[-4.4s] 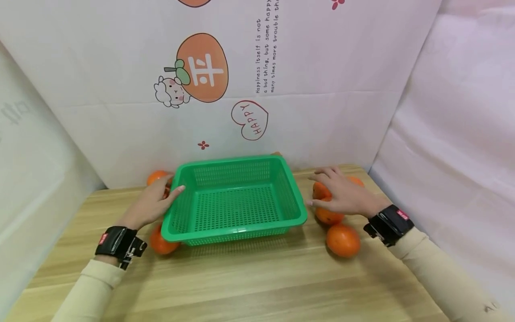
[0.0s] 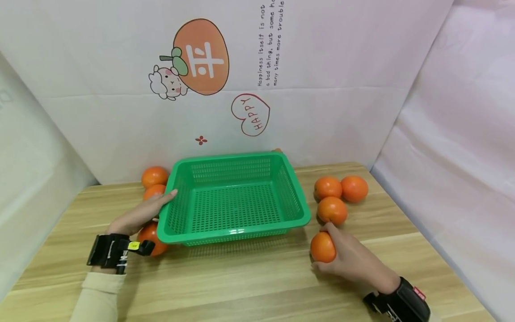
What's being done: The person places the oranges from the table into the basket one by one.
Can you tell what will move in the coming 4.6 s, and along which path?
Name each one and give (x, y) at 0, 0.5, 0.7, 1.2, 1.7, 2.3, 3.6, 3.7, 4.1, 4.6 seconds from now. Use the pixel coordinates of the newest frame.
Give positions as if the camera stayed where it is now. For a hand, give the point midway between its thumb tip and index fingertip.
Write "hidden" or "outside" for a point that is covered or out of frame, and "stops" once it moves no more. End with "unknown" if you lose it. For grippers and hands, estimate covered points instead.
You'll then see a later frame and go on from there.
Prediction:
orange: (324, 247) (324, 247) (324, 247) (326, 249) (326, 250) (329, 247) (307, 214) (305, 213) (296, 206) (285, 202)
orange: (151, 240) (144, 237) (141, 236) (132, 233) (121, 219) (103, 222) stops
right hand: (321, 246) (320, 247) (320, 250) (318, 250) (319, 253) (321, 249) (300, 219) (297, 218) (289, 211) (279, 206)

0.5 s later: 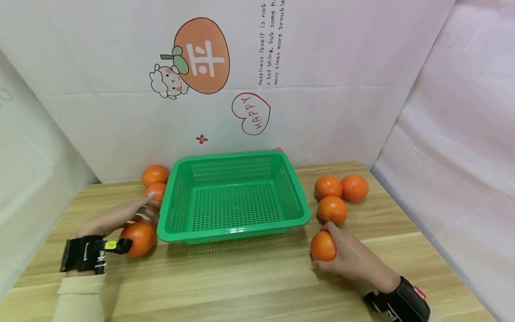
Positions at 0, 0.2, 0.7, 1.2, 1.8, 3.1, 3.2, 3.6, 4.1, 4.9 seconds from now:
orange: (324, 246) (324, 246) (326, 248) (326, 249) (329, 247) (308, 213) (305, 212) (296, 205) (285, 201) (271, 191)
orange: (145, 235) (142, 234) (133, 231) (122, 217) (104, 220) stops
right hand: (320, 246) (320, 249) (318, 249) (319, 252) (321, 248) (300, 218) (297, 217) (289, 210) (279, 205) (266, 196)

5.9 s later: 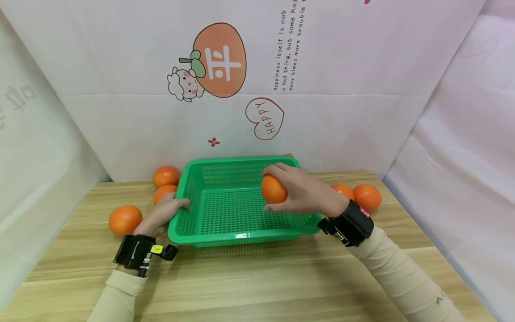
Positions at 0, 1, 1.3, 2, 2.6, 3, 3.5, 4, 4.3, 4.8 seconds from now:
orange: (274, 189) (257, 182) (252, 180) (232, 183) (220, 185) (218, 189) (213, 189) (210, 192) stops
right hand: (268, 195) (253, 188) (248, 186) (229, 190) (218, 190) (217, 192) (212, 192) (208, 195) stops

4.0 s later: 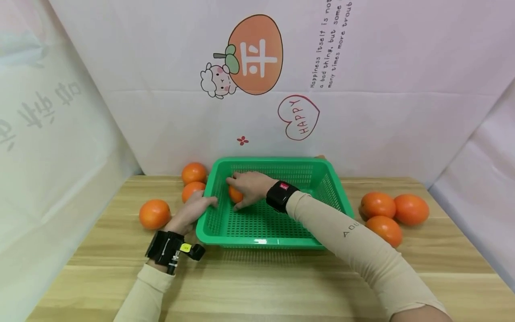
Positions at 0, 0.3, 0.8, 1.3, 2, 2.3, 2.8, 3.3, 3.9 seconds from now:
right hand: (235, 196) (233, 196) (232, 197) (231, 196) (231, 183) (230, 176) (240, 175) (263, 187) (299, 194)

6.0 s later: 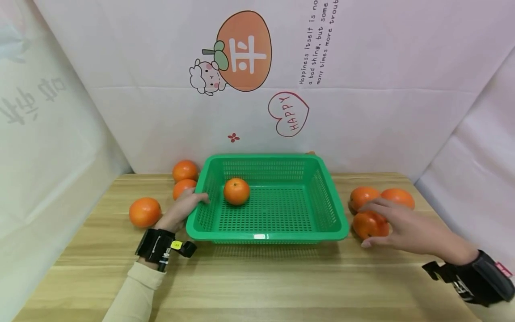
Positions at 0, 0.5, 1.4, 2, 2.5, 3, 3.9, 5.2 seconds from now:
orange: (370, 225) (370, 225) (366, 232) (367, 233) (368, 239) (369, 238) (372, 232) (371, 200)
right hand: (365, 230) (365, 229) (359, 240) (362, 240) (359, 246) (360, 245) (359, 234) (363, 195)

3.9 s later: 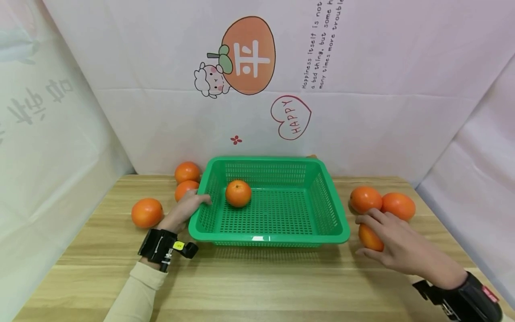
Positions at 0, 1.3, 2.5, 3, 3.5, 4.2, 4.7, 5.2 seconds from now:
orange: (372, 236) (371, 204) (327, 191) (314, 188) (303, 194) (292, 193) (277, 200) (263, 211)
right hand: (360, 238) (364, 199) (317, 190) (304, 189) (295, 202) (285, 200) (272, 207) (259, 219)

